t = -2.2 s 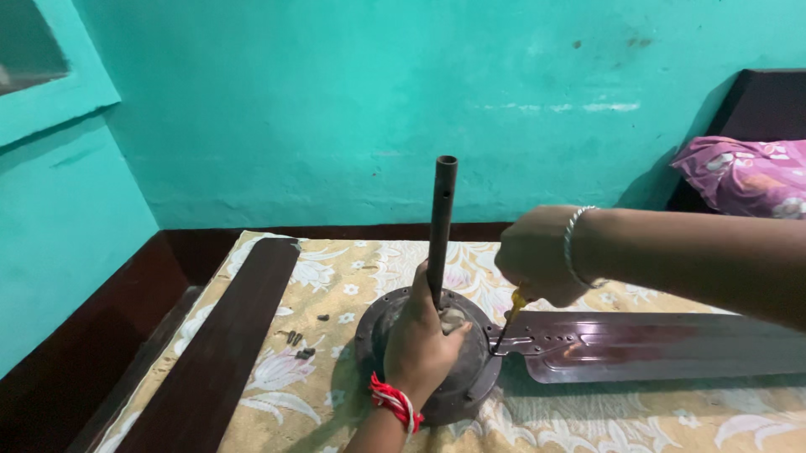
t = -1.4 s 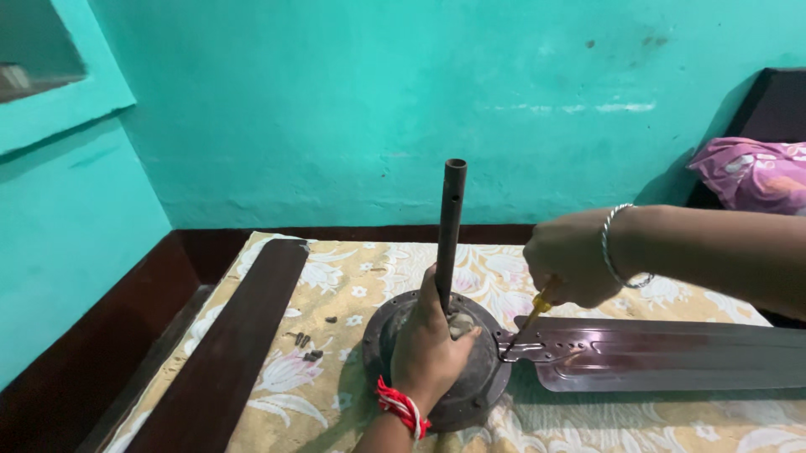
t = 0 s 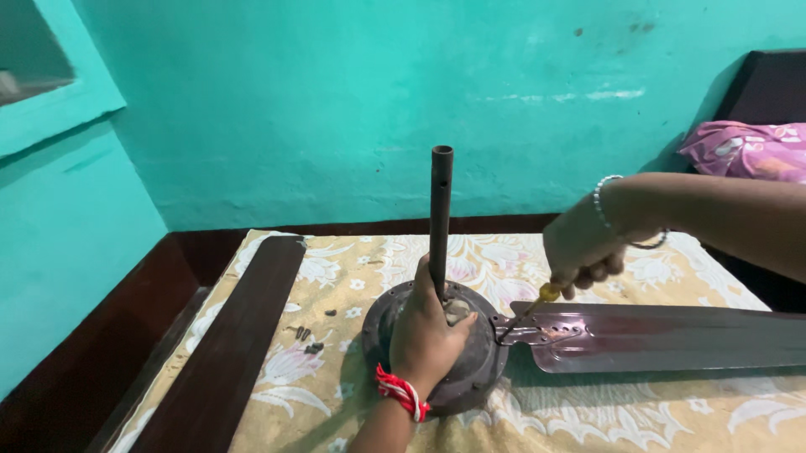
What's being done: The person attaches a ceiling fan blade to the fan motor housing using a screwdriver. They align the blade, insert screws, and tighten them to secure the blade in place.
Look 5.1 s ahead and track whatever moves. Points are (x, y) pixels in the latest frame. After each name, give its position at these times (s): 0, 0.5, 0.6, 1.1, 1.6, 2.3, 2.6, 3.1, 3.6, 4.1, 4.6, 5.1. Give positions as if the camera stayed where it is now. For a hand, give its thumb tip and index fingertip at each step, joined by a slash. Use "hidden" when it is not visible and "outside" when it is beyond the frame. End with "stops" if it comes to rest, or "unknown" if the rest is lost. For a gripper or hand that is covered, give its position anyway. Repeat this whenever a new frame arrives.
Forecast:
yellow-handled screwdriver: (547, 294) (534, 296) (531, 297) (541, 284) (543, 284) (531, 303) (533, 287) (551, 290) (537, 290) (530, 285) (539, 278) (541, 286)
right hand: (557, 288)/(591, 295) (564, 284)/(568, 277) (558, 289)/(557, 282) (544, 280)/(580, 273) (542, 289)/(565, 278) (533, 312)/(552, 290) (531, 258)/(565, 260) (560, 281)/(571, 276) (513, 274)/(555, 272) (504, 254)/(532, 248) (522, 236)/(565, 241) (522, 263)/(561, 258)

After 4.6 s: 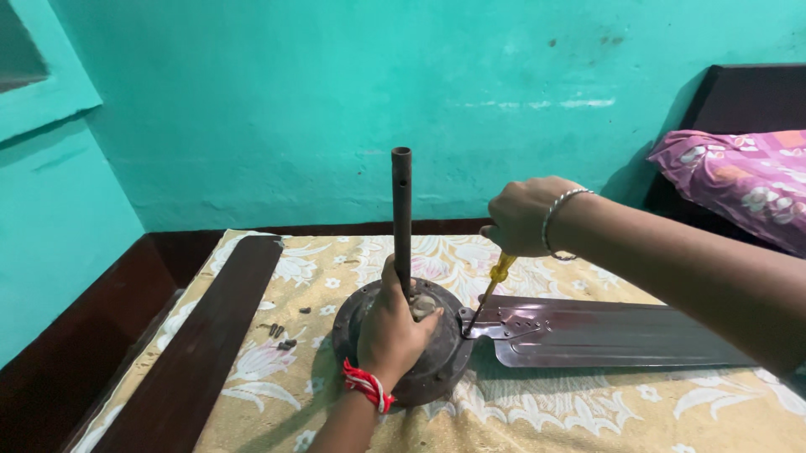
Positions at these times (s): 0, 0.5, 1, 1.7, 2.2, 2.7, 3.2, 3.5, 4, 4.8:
yellow-handled screwdriver: (497, 274) (498, 281) (516, 287) (500, 290) (508, 281) (511, 283) (497, 280) (509, 284) (499, 278) (501, 284)
right hand: (481, 235)/(521, 239) (480, 259)/(517, 255) (523, 268)/(550, 280) (490, 288)/(519, 284) (518, 285)/(529, 266) (518, 269)/(543, 278) (511, 284)/(506, 269) (502, 257)/(532, 279) (513, 274)/(506, 273) (502, 279)/(536, 265)

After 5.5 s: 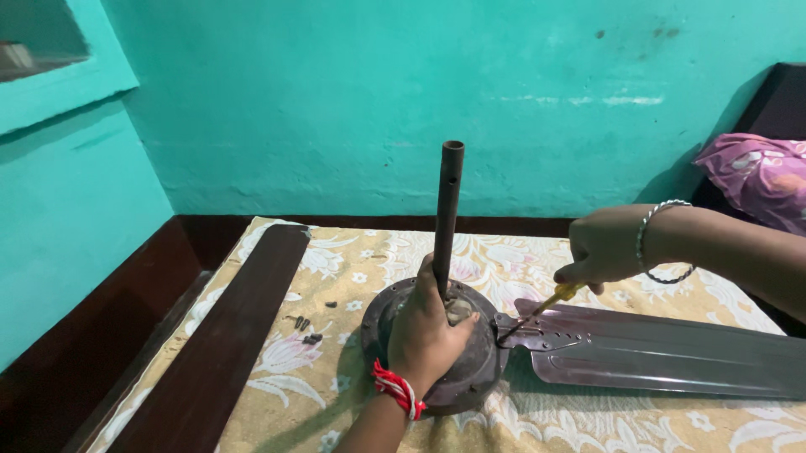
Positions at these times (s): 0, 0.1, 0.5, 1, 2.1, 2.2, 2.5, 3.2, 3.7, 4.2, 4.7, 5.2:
yellow-handled screwdriver: (562, 293) (557, 293) (550, 297) (552, 293) (562, 299) (564, 299) (555, 298) (568, 299) (534, 288) (554, 280) (539, 280) (532, 273)
left hand: (475, 315)/(428, 253) (474, 316)/(429, 254) (473, 311)/(427, 251) (474, 314)/(426, 253) (473, 315)/(427, 254) (473, 316)/(428, 254) (472, 314)/(428, 253) (472, 313)/(427, 253) (473, 315)/(428, 252) (476, 314)/(432, 253) (520, 303)/(492, 245) (552, 275)/(538, 198)
right hand: (553, 282)/(604, 297) (555, 286)/(607, 289) (560, 308)/(576, 292) (558, 291)/(585, 280) (544, 274)/(586, 295) (547, 268)/(594, 296) (563, 287)/(584, 297) (574, 283)/(602, 312) (548, 292)/(556, 277) (557, 271)/(583, 272) (528, 188)/(510, 187) (557, 266)/(550, 242)

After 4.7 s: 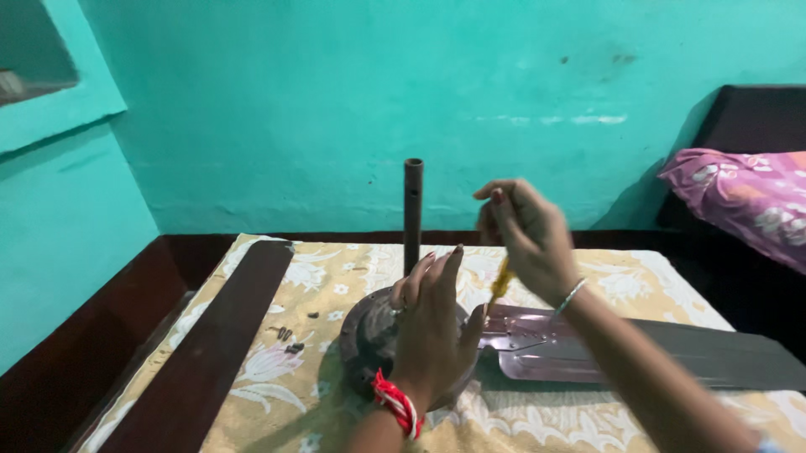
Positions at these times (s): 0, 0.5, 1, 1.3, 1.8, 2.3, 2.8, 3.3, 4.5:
yellow-handled screwdriver: (500, 286) (492, 279) (479, 268) (488, 257) (479, 269) (475, 268) (493, 267) (493, 272) (480, 268)
left hand: (484, 308)/(455, 254) (512, 282)/(493, 211) (489, 249)/(478, 198) (503, 255)/(485, 194) (492, 253)/(470, 202) (490, 240)/(483, 203) (509, 247)/(503, 208) (519, 256)/(509, 210) (496, 251)/(480, 205)
right hand: (486, 202)/(471, 202) (520, 274)/(515, 252) (501, 315)/(521, 329) (494, 316)/(522, 336) (495, 313)/(521, 333) (498, 316)/(510, 321) (495, 360)/(485, 329) (494, 366)/(482, 339) (494, 366)/(481, 341)

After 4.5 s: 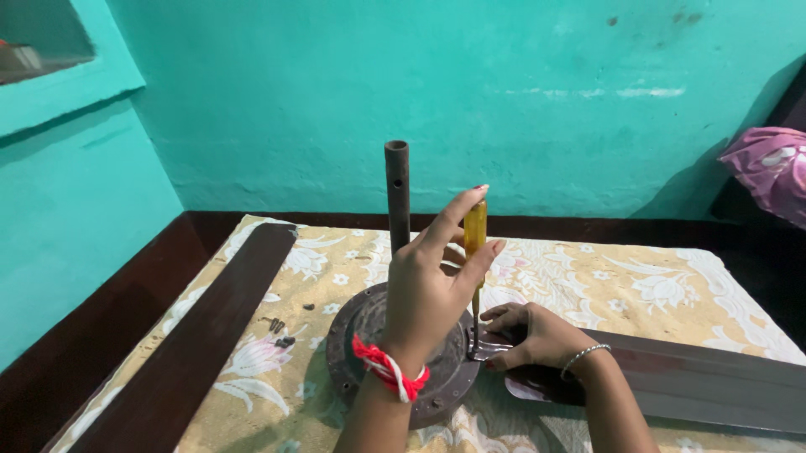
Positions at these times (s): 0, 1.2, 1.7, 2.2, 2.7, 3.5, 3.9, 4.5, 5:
yellow-handled screwdriver: (475, 267) (513, 277) (504, 281) (494, 273) (474, 277) (510, 298) (498, 278) (503, 289) (554, 293)
left hand: (496, 248)/(479, 191) (542, 282)/(535, 198) (530, 270)/(529, 208) (517, 235)/(510, 195) (492, 251)/(489, 197) (520, 291)/(554, 228) (515, 266)/(516, 187) (524, 286)/(540, 213) (548, 278)/(619, 225)
right hand: (494, 372)/(484, 342) (493, 366)/(486, 333) (495, 368)/(491, 338) (494, 363)/(483, 329) (496, 365)/(484, 334) (489, 360)/(491, 332) (492, 362)/(487, 330) (492, 364)/(486, 330) (491, 364)/(482, 310)

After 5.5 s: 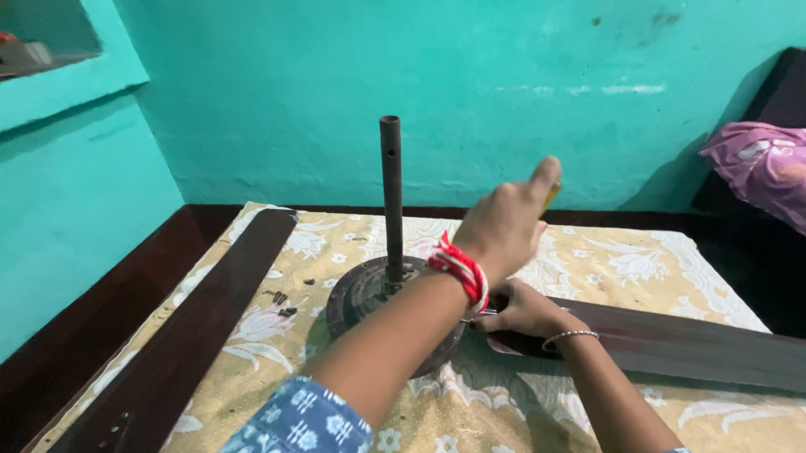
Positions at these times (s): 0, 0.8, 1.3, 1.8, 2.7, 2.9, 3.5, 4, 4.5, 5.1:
yellow-handled screwdriver: (520, 239) (487, 239) (491, 244) (493, 248) (493, 244) (497, 247) (530, 258) (504, 235) (484, 238) (513, 247)
left hand: (542, 222)/(547, 181) (502, 218)/(505, 168) (506, 229)/(524, 179) (525, 230)/(531, 179) (524, 237)/(521, 180) (529, 239)/(528, 181) (562, 244)/(587, 191) (526, 217)/(533, 164) (503, 222)/(514, 165) (527, 241)/(546, 181)

